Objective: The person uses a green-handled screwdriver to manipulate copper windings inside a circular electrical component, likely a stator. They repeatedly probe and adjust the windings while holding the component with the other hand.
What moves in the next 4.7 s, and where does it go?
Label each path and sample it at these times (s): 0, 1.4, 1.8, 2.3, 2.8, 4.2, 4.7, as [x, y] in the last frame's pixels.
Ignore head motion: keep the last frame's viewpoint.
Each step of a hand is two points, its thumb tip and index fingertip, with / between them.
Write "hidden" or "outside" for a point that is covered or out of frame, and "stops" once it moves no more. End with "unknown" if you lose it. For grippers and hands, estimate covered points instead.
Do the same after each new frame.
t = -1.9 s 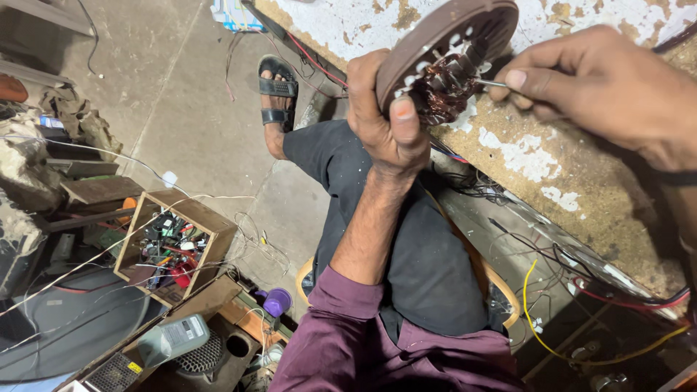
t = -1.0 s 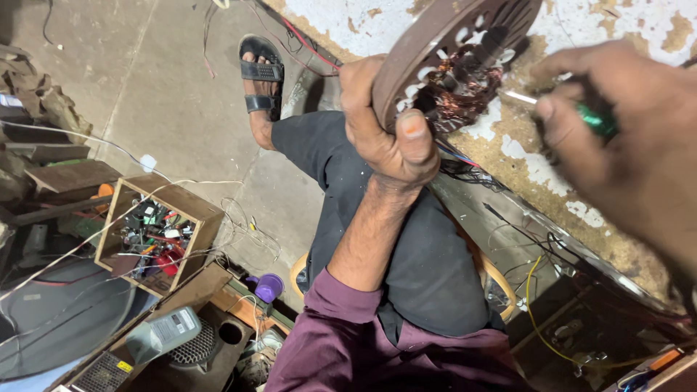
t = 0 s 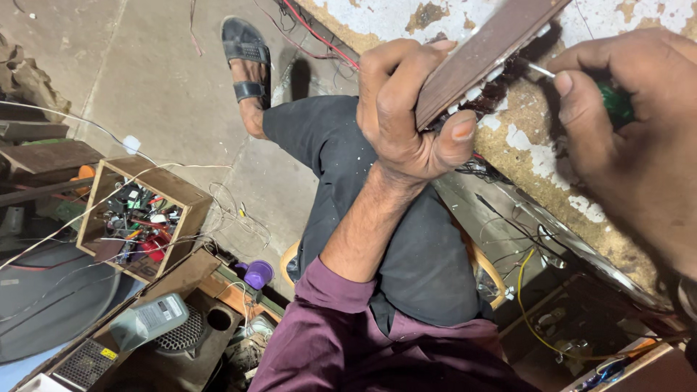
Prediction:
round metal stator with copper windings: [487, 57] [476, 58] [519, 65] [525, 66] [567, 63] [531, 38] [533, 34]
green-handled screwdriver: [599, 96] [594, 96] [585, 101] [572, 86] [552, 56] [553, 37] outside
left hand: [476, 124]/[430, 57] [446, 114]/[408, 60] [483, 122]/[453, 66] [504, 132]/[454, 71] [559, 154]/[525, 100] [557, 120]/[472, 3] [550, 123]/[477, 10]
right hand: [564, 83]/[566, 72] [534, 83]/[531, 73] [527, 84]/[522, 74] [535, 73]/[549, 45] [559, 73]/[550, 66] [541, 54]/[540, 22] outside

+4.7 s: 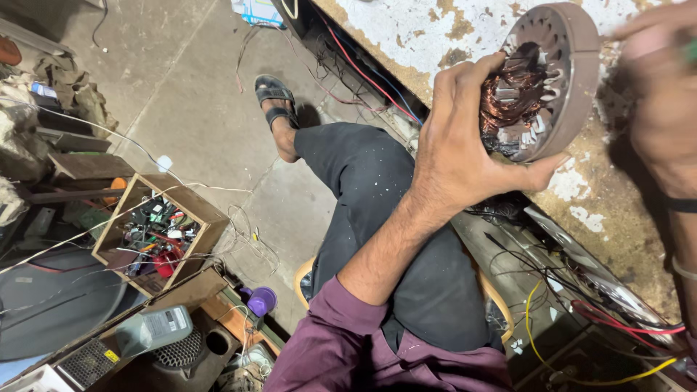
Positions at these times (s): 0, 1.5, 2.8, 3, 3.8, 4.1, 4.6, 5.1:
round metal stator with copper windings: [539, 84] [541, 92] [484, 89] [508, 93] [535, 115] [534, 116] [563, 130] [539, 119]
green-handled screwdriver: [688, 50] hidden [645, 39] [619, 68] [654, 65] [658, 72] [675, 48] [660, 67]
left hand: [554, 160]/[492, 62] [551, 168]/[495, 68] [488, 151]/[488, 90] [496, 166]/[500, 108] [512, 182]/[518, 120] [511, 181]/[519, 125] [530, 193]/[538, 129] [505, 176]/[523, 117]
right hand: [622, 54]/[601, 52] [530, 112]/[540, 63] [617, 54]/[598, 59] [673, 22]/[622, 65] outside/[642, 92] [683, 66]/[636, 92] [654, 71]/[617, 89] outside/[625, 81]

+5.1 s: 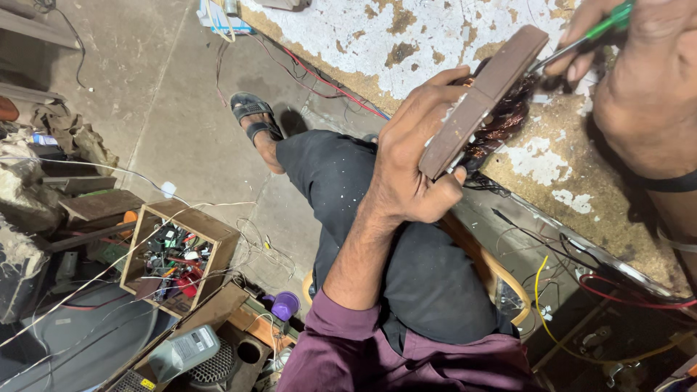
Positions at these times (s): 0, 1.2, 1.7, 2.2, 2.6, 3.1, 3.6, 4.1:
round metal stator with copper windings: [486, 103] [467, 100] [450, 88] [546, 114] [559, 86] [538, 94] [513, 99] [528, 95]
green-handled screwdriver: [601, 28] [558, 46] [562, 36] [575, 50] [583, 60] [567, 77] [550, 95] [533, 113]
left hand: [462, 166]/[471, 104] [447, 147]/[450, 101] [463, 142]/[449, 104] [564, 212]/[527, 112] [542, 169]/[468, 85] [541, 177]/[458, 77] [515, 182]/[458, 86] [526, 181]/[462, 81]
right hand: [637, 8]/[574, 47] [572, 15]/[561, 29] [567, 19]/[537, 38] [528, 117]/[525, 67] [513, 98]/[520, 81] [488, 105]/[502, 58] [484, 120]/[484, 69] [495, 129]/[490, 79]

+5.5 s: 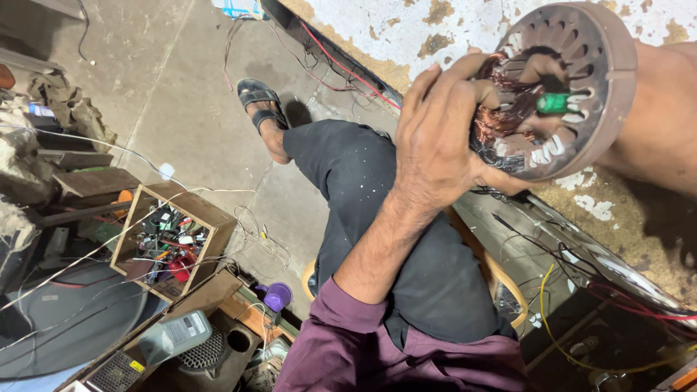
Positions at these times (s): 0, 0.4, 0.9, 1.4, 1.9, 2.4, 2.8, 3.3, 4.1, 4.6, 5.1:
round metal stator with copper windings: [555, 93] [495, 94] [476, 97] [481, 94] [477, 92] [479, 91] [479, 89] [491, 89] [560, 82] stops
green-handled screwdriver: [553, 103] [535, 126] [615, 27] [614, 46] [614, 47] [600, 37] [614, 65] [612, 67] [583, 53] [569, 46] [620, 53]
left hand: [532, 183]/[485, 96] [526, 164]/[464, 52] [491, 164]/[469, 74] [499, 157]/[476, 68] [493, 152]/[481, 72] [490, 152]/[491, 73] [491, 151]/[495, 73] [499, 154]/[499, 77] [597, 151]/[519, 58] [592, 146]/[493, 49] [584, 162]/[500, 44]
right hand: [532, 135]/[533, 77] [532, 140]/[528, 79] [628, 26]/[591, 43] [608, 31]/[572, 58] [606, 27]/[571, 57] [591, 13]/[550, 47] [576, 53]/[561, 69] [602, 41]/[582, 65] [581, 21]/[547, 42] [614, 45]/[564, 39] [622, 43]/[594, 54]

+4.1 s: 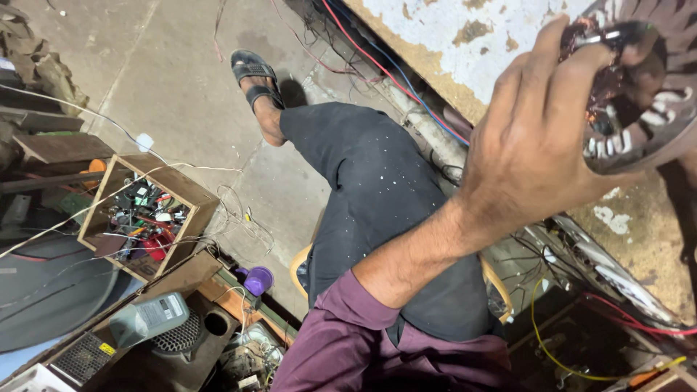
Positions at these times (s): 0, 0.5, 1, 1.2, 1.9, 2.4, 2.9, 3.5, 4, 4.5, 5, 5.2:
round metal stator with copper windings: [637, 82] [640, 81] [631, 83] [626, 80] [618, 78] [623, 86] [615, 83] [566, 74] [540, 69] [553, 74] [560, 83] [590, 98]
green-handled screwdriver: [654, 53] [633, 44] [685, 57] outside outside [620, 53] [693, 72] outside outside outside [686, 25] [672, 26]
left hand: [659, 162]/[601, 50] [655, 157]/[572, 36] [638, 173]/[580, 31] [635, 162]/[566, 38] [603, 167]/[570, 34] [626, 176]/[562, 46] [625, 172]/[558, 40] [558, 149]/[539, 39] [541, 134]/[520, 34] [544, 141]/[531, 56] [552, 151]/[523, 45] [589, 179]/[552, 40]
right hand: [666, 16]/[611, 37] [692, 47]/[624, 36] [694, 46]/[655, 56] [649, 48]/[660, 67] [649, 60]/[669, 75] [636, 65]/[647, 66] [611, 94]/[635, 81] outside/[685, 49] [692, 33]/[679, 41] [686, 39]/[673, 51] [639, 39]/[622, 29] [575, 70]/[592, 46]

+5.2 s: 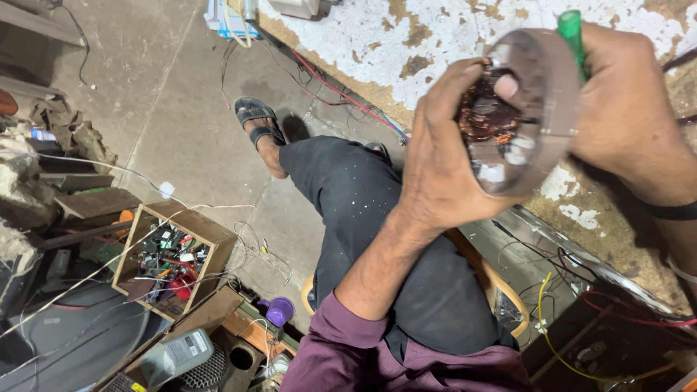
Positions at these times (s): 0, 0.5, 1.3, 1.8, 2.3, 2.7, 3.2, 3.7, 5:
round metal stator with copper windings: [517, 112] [514, 99] [516, 107] [483, 107] [481, 97] [481, 95] [480, 97] [488, 100] [517, 119]
green-handled screwdriver: [573, 46] [583, 51] [573, 50] [618, 50] [609, 56] [616, 39] [610, 39] [574, 74] [593, 30]
left hand: [537, 182]/[463, 73] [536, 172]/[470, 68] [545, 194]/[471, 76] [508, 178]/[446, 76] [498, 160]/[453, 70] [498, 165]/[455, 69] [502, 166]/[453, 68] [501, 175]/[467, 76] [518, 187]/[497, 120]
right hand: [502, 90]/[515, 68] [507, 77]/[530, 57] [505, 91]/[532, 67] [667, 4]/[619, 43] [597, 54]/[597, 52] [641, 50]/[607, 50] [626, 43]/[593, 53] [565, 79]/[571, 57] [570, 26]/[559, 66]

